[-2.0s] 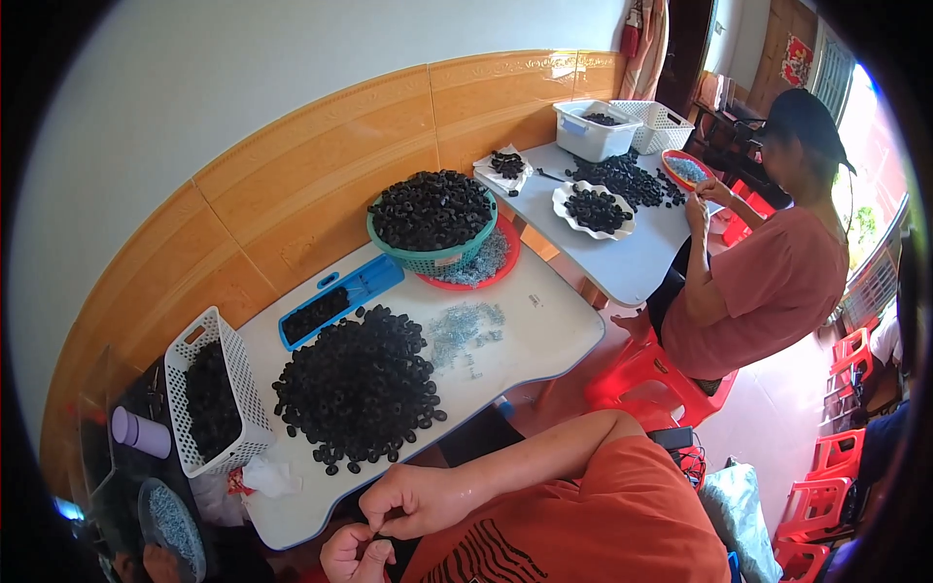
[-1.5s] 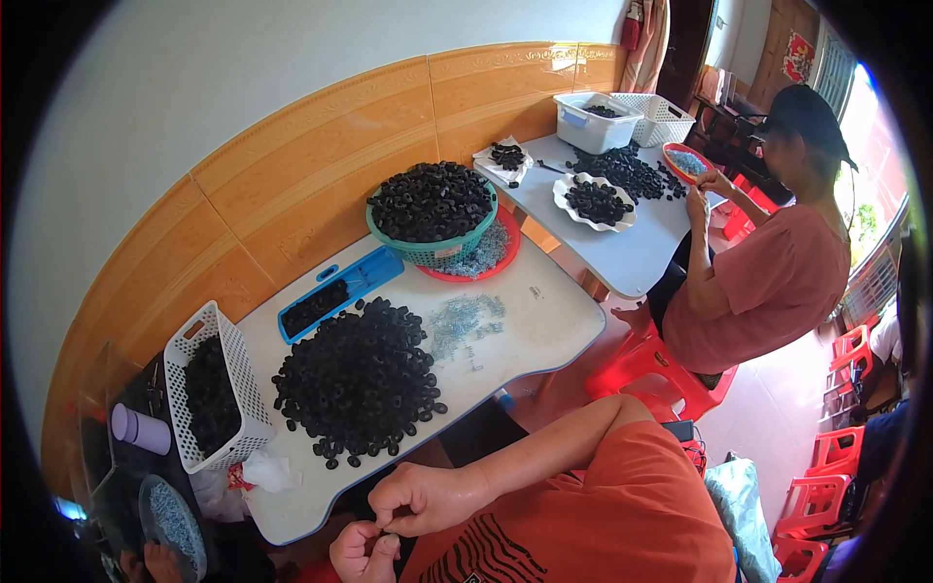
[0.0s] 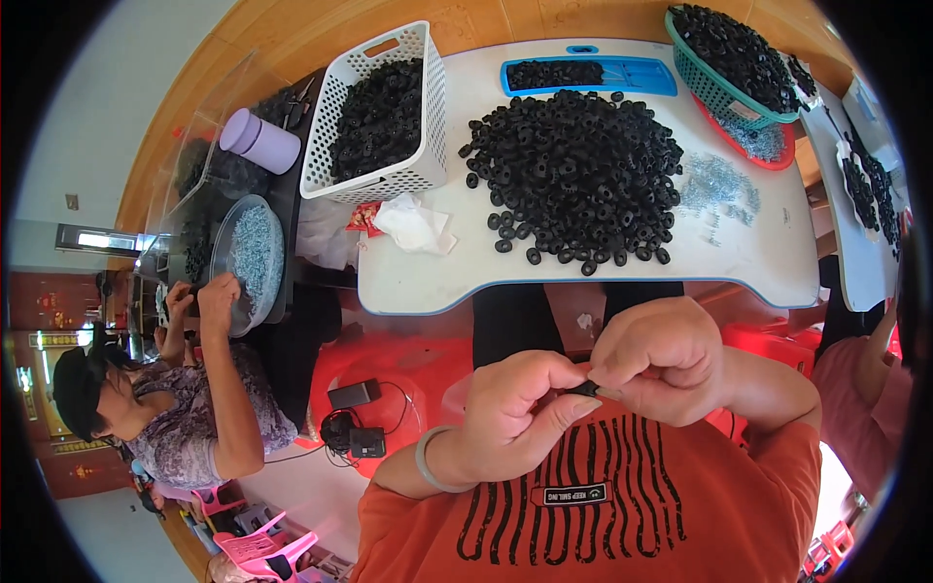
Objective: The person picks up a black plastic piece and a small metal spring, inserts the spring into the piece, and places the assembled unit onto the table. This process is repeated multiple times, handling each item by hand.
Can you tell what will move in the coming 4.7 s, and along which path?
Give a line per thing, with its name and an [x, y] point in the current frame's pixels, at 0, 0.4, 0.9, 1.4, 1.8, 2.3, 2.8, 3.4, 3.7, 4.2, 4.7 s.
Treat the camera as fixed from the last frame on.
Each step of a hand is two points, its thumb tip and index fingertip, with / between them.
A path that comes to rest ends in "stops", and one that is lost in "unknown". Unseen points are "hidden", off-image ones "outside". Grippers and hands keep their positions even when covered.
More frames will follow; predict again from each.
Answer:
black oval plastic piece: [582, 389] [557, 362] [532, 364] [521, 360] [539, 365] [488, 264] [441, 179] hidden hidden hidden hidden
left hand: [592, 418]/[583, 405] [571, 385]/[556, 371] [540, 390]/[528, 376] [535, 380]/[523, 370] [558, 387]/[543, 368] [586, 380]/[574, 369] [439, 207]/[428, 194] [504, 183]/[503, 167] [541, 183]/[540, 171] [686, 250]/[688, 240] [760, 353]/[763, 340]
right hand: [605, 403]/[607, 409] [580, 365]/[577, 375] [551, 370]/[551, 370] [544, 370]/[528, 369] [544, 370]/[542, 354] [566, 385]/[566, 392] [582, 377]/[567, 384] [633, 370]/[627, 371] [699, 373]/[693, 370] [822, 248]/[826, 241] [831, 242]/[833, 236]

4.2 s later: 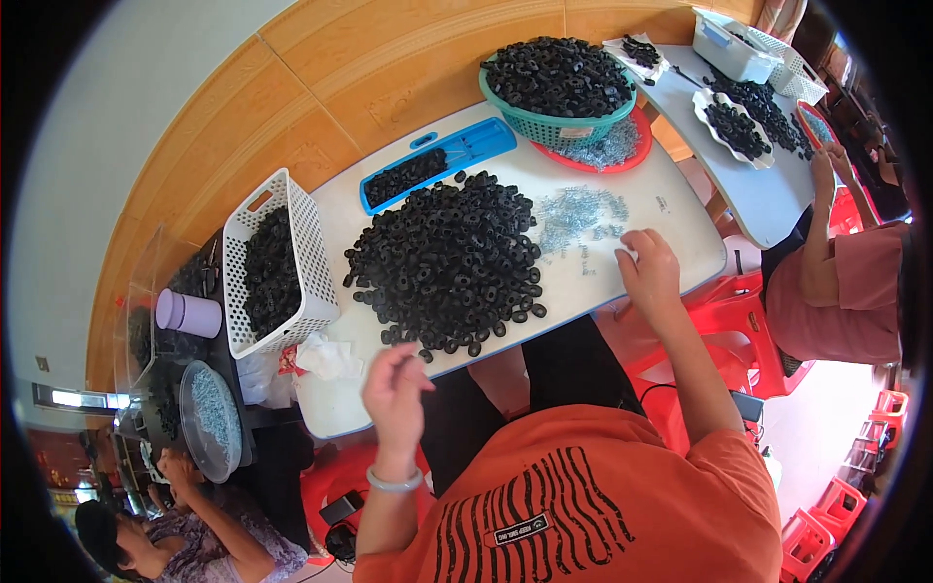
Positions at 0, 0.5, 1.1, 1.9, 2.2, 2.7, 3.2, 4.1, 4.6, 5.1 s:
small metal spring: hidden hidden hidden hidden hidden hidden [538, 411] [539, 500] [498, 473] [495, 395]
small metal spring: hidden hidden hidden hidden hidden hidden [543, 406] [544, 497] [516, 439] [562, 298]
left hand: [411, 380]/[412, 370] [514, 438]/[513, 426] [536, 472]/[536, 461] [529, 474]/[533, 464] [545, 468]/[548, 459] [535, 442]/[538, 434] [549, 421]/[540, 404] [539, 504]/[534, 499] [493, 488]/[497, 478] [492, 410]/[492, 405]
right hand: [611, 280]/[615, 270] [633, 259]/[633, 251] [648, 268]/[645, 260] [644, 286]/[651, 289] [656, 285]/[656, 283] [646, 302]/[643, 300] [552, 411]/[551, 405] [549, 505]/[546, 503] [529, 446]/[527, 446] [553, 328]/[550, 324]

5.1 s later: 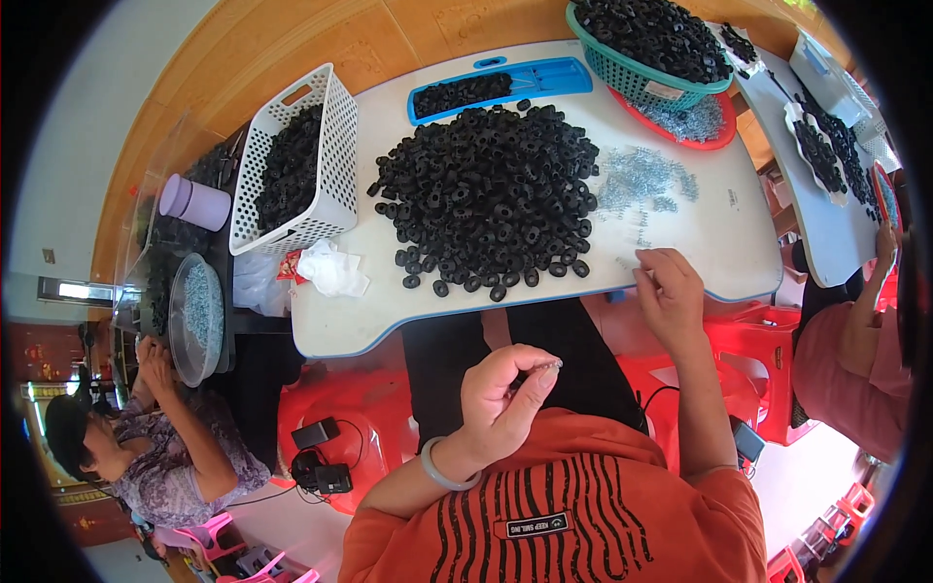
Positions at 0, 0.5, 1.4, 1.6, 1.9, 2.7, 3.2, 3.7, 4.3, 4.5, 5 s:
black oval plastic piece: [519, 380] [506, 403] [484, 439] [448, 450] [386, 451] [240, 433] [197, 339] [207, 330] [187, 312] [178, 312] [175, 311]
small metal spring: [555, 364] [541, 365] [487, 439] [446, 445] [389, 449] [241, 433] [198, 336] [208, 328] hidden hidden hidden
left hand: [545, 388]/[547, 379] [536, 382]/[536, 386] [490, 458]/[473, 425] [460, 467]/[441, 435] [390, 469]/[383, 443] [245, 456]/[244, 440] [198, 358]/[199, 345] [207, 347]/[210, 334] [186, 331]/[190, 320] [176, 329]/[181, 318] [174, 337]/[178, 326]
right hand: [642, 287]/[640, 278] [539, 385]/[539, 368] [485, 446]/[477, 438] [454, 463]/[435, 452] [405, 438]/[386, 418] [231, 235]/[232, 237] [257, 145]/[259, 143] [266, 134]/[267, 133] [239, 112]/[241, 112] [246, 90]/[247, 90] [234, 93]/[234, 92]

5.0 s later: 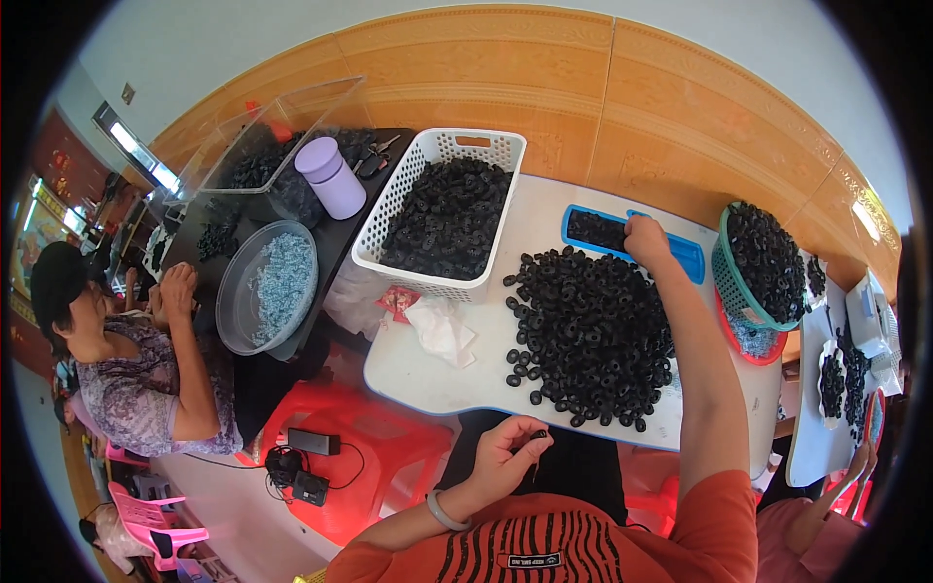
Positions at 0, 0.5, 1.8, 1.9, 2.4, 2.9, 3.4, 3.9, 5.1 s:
black oval plastic piece: [539, 434] [548, 441] [536, 533] [536, 535] [533, 550] [526, 553] [528, 558] [541, 560] hidden
left hand: [539, 459]/[541, 449] [549, 463]/[550, 453] [532, 547]/[532, 534] [533, 550]/[533, 537] [531, 563]/[530, 551] [529, 561]/[525, 555] [533, 570]/[529, 559] [542, 573]/[536, 563] [650, 563]/[645, 559]
right hand: [610, 239]/[606, 236] [618, 245]/[615, 241] [559, 537]/[556, 531] [558, 540]/[556, 535] [540, 569]/[539, 562] [534, 559]/[533, 555] [533, 563]/[534, 561] [549, 563]/[544, 562] [647, 566]/[644, 568]

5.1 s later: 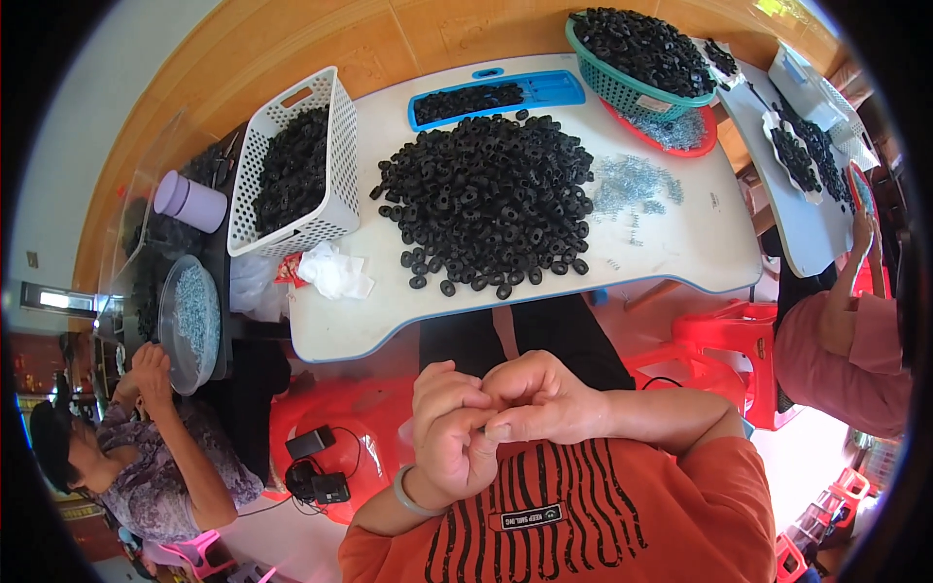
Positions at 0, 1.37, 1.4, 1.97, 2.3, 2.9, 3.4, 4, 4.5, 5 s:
small metal spring: [614, 264] hidden hidden hidden hidden [466, 313] [410, 356] [382, 386] [379, 381] [226, 306]
black oval plastic piece: hidden hidden hidden [368, 245] [376, 259] [405, 315] [422, 359] [388, 387] [376, 381] [223, 307]
left hand: [504, 438]/[486, 430] [364, 258]/[353, 242] [368, 262]/[358, 246] [372, 265]/[367, 255] [346, 271]/[343, 267] [387, 327]/[383, 301] [429, 383]/[414, 357] [402, 408]/[376, 391] [384, 408]/[362, 385] [230, 356]/[215, 327]
right hand: [480, 448]/[493, 451] [597, 254]/[596, 244] [596, 253]/[594, 243] [595, 255]/[588, 245] [592, 259]/[583, 245] [470, 329]/[471, 317] [424, 376]/[414, 361] [380, 403]/[364, 386] [409, 325]/[394, 306] outside

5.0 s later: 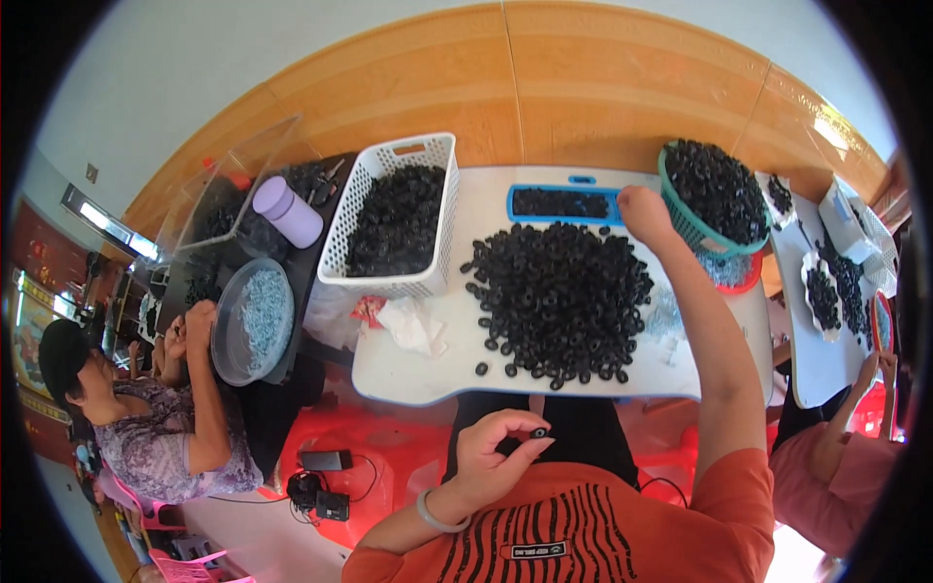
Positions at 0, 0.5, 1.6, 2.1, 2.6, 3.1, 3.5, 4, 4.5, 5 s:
small metal spring: [541, 433] [584, 282] hidden hidden hidden hidden hidden hidden hidden hidden
black oval plastic piece: [538, 433] [581, 282] [504, 381] [499, 463] [478, 496] [483, 498] [480, 495] [482, 488] hidden hidden
small black plastic insert: hidden hidden [509, 380] [508, 460] [484, 495] [490, 498] hidden hidden hidden hidden
left hand: [540, 453]/[535, 441] [587, 304]/[581, 294] [506, 397]/[502, 384] [507, 482]/[499, 464] [487, 509]/[478, 500] [492, 514]/[484, 503] [485, 506]/[475, 495] [484, 502]/[477, 490] [419, 305]/[408, 296] [518, 393]/[514, 381]
right hand: [605, 208]/[601, 204] [593, 115]/[586, 112] [518, 391]/[509, 383] [517, 465]/[508, 461] [489, 498]/[480, 503] [496, 507]/[490, 503] [482, 502]/[485, 509] [488, 497]/[473, 498] [614, 449]/[610, 444] [675, 392]/[678, 385]

